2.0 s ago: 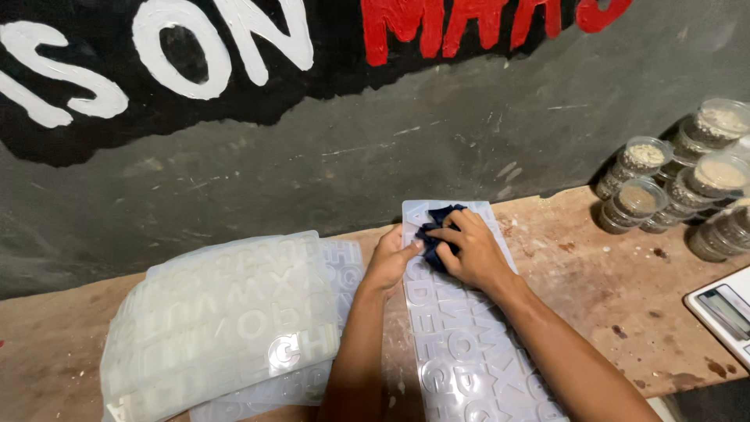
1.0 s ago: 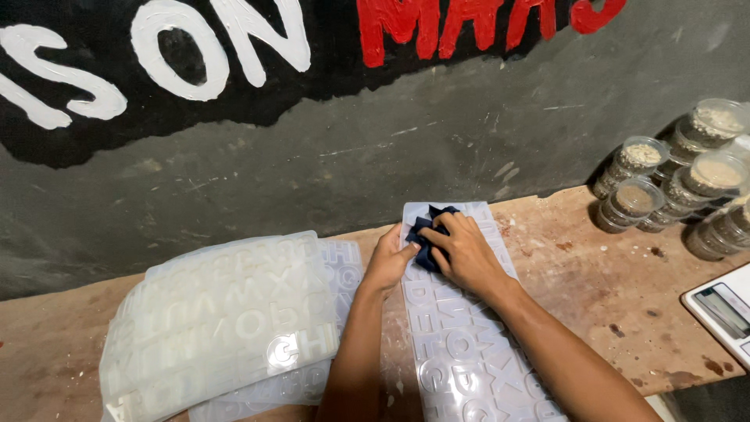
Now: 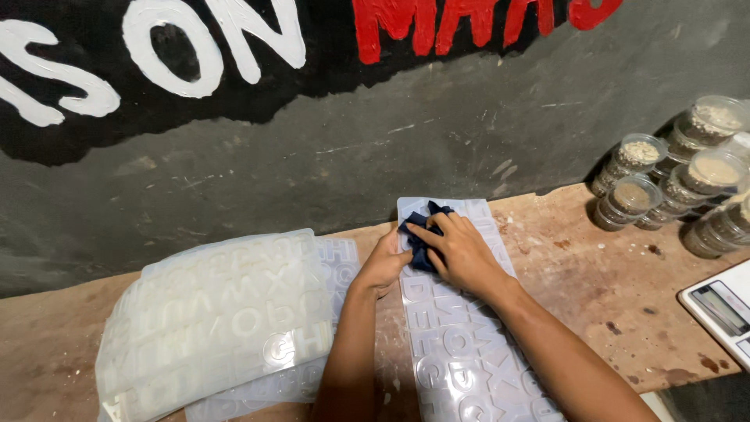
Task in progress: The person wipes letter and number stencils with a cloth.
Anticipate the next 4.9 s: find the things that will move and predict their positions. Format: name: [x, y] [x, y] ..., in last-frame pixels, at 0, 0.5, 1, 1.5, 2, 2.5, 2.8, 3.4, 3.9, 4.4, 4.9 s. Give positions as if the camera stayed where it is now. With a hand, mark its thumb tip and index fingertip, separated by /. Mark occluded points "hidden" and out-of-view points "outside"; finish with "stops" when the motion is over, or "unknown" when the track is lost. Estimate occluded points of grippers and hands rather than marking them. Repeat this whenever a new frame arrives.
dark blue cloth: [427, 236] [432, 237] [450, 234] [425, 238] [432, 240] [459, 212] [428, 235] [454, 228] [435, 242] [436, 252] [440, 231]
right hand: [430, 248]/[412, 231] [430, 241]/[423, 231] [452, 231]/[450, 229] [429, 246]/[415, 229] [436, 241]/[432, 236] [477, 214]/[466, 194] [438, 246]/[412, 225] [467, 220]/[459, 216] [440, 241]/[432, 228] [434, 252]/[433, 250] [455, 227]/[442, 200]

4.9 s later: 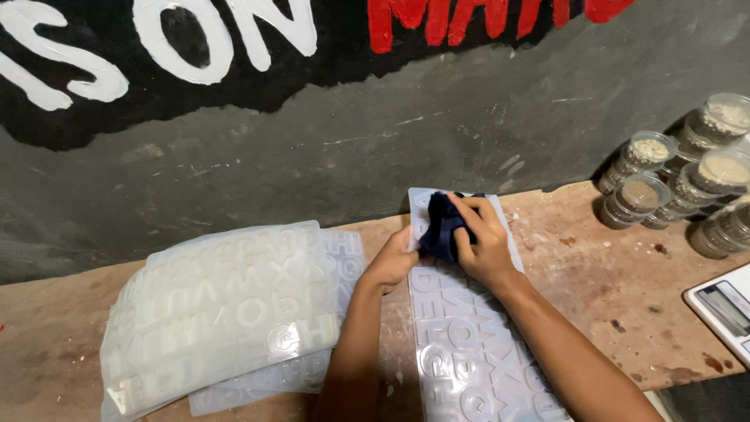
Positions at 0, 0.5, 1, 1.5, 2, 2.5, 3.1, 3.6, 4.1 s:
dark blue cloth: [446, 226] [428, 235] [429, 243] [439, 231] [429, 255] [431, 237] [429, 241] [444, 229] [430, 238]
left hand: [428, 259]/[438, 231] [419, 263]/[437, 227] [432, 258]/[441, 239] [421, 261]/[436, 234] [419, 264]/[434, 240] [425, 255]/[434, 224] [418, 263]/[432, 234] [437, 246]/[434, 228] [433, 252]/[432, 230]
right hand: [462, 223]/[449, 195] [437, 242]/[414, 227] [430, 249]/[418, 237] [454, 225]/[439, 207] [427, 255]/[432, 257] [435, 240]/[428, 221] [430, 250]/[425, 238] [451, 227]/[445, 199] [422, 255]/[417, 227]

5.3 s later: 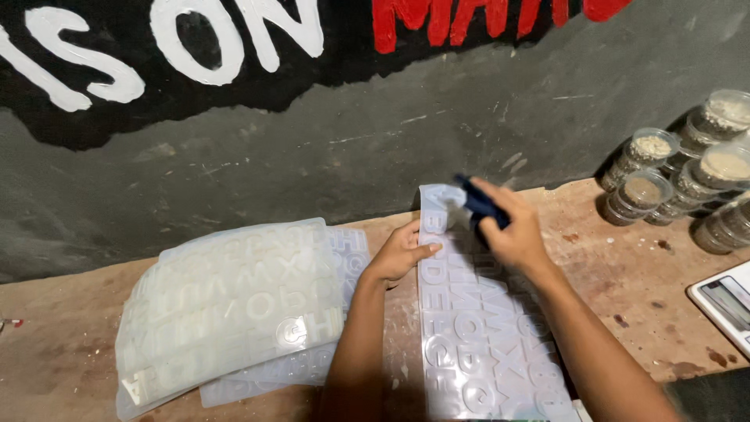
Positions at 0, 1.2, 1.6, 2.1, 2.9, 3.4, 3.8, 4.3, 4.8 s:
dark blue cloth: [482, 207] [447, 236] [450, 233] [481, 221] [444, 220] [441, 222] [445, 225] [433, 228] [485, 211]
translucent alphabet stencil sheet: [483, 294] [475, 282] [474, 280] [473, 269] stops
left hand: [441, 249]/[443, 223] [432, 237]/[433, 209] [429, 232]/[422, 208] [424, 228]/[413, 210] [433, 245]/[424, 209] [431, 246]/[431, 208] [434, 247]/[434, 209] [434, 244]/[430, 211] [415, 218]/[426, 215]
right hand: [484, 219]/[472, 181] [445, 251]/[440, 224] [445, 248]/[442, 223] [474, 236]/[471, 210] [444, 234]/[433, 208] [442, 237]/[431, 216] [445, 234]/[436, 222] [435, 244]/[421, 225] [494, 216]/[483, 200]

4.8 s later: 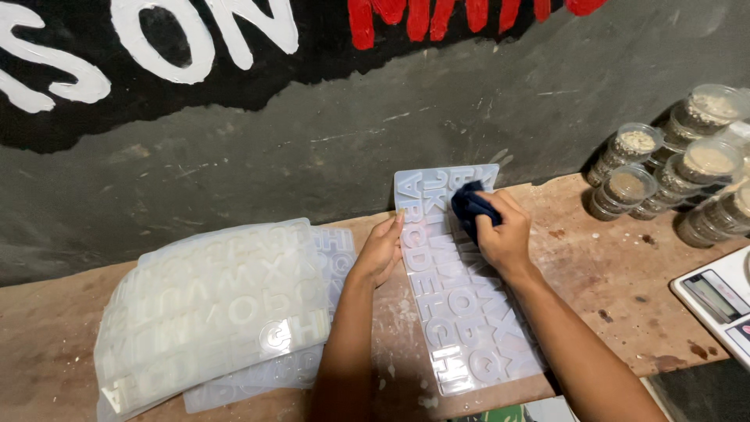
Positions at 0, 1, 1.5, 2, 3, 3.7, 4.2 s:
dark blue cloth: [472, 207] [435, 232] [433, 239] [439, 246] [415, 251] [413, 246] [418, 252]
right hand: [481, 213]/[470, 196] [443, 249]/[428, 206] [436, 252]/[424, 228] [444, 247]/[432, 235] [420, 271]/[400, 253] [421, 267]/[404, 238] [428, 271]/[406, 249]

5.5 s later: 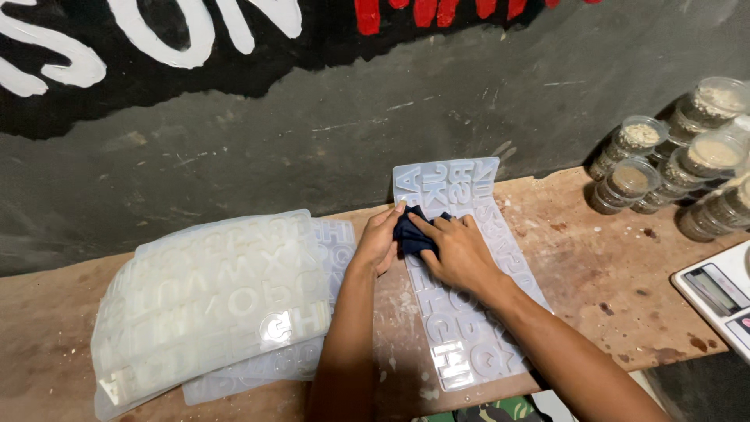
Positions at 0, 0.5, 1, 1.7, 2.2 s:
dark blue cloth: [418, 232] [443, 231] [422, 245] stops
right hand: [424, 248]/[410, 218] [447, 233]/[447, 224] [432, 261]/[420, 239] [429, 261]/[415, 240] [424, 265]/[424, 253]

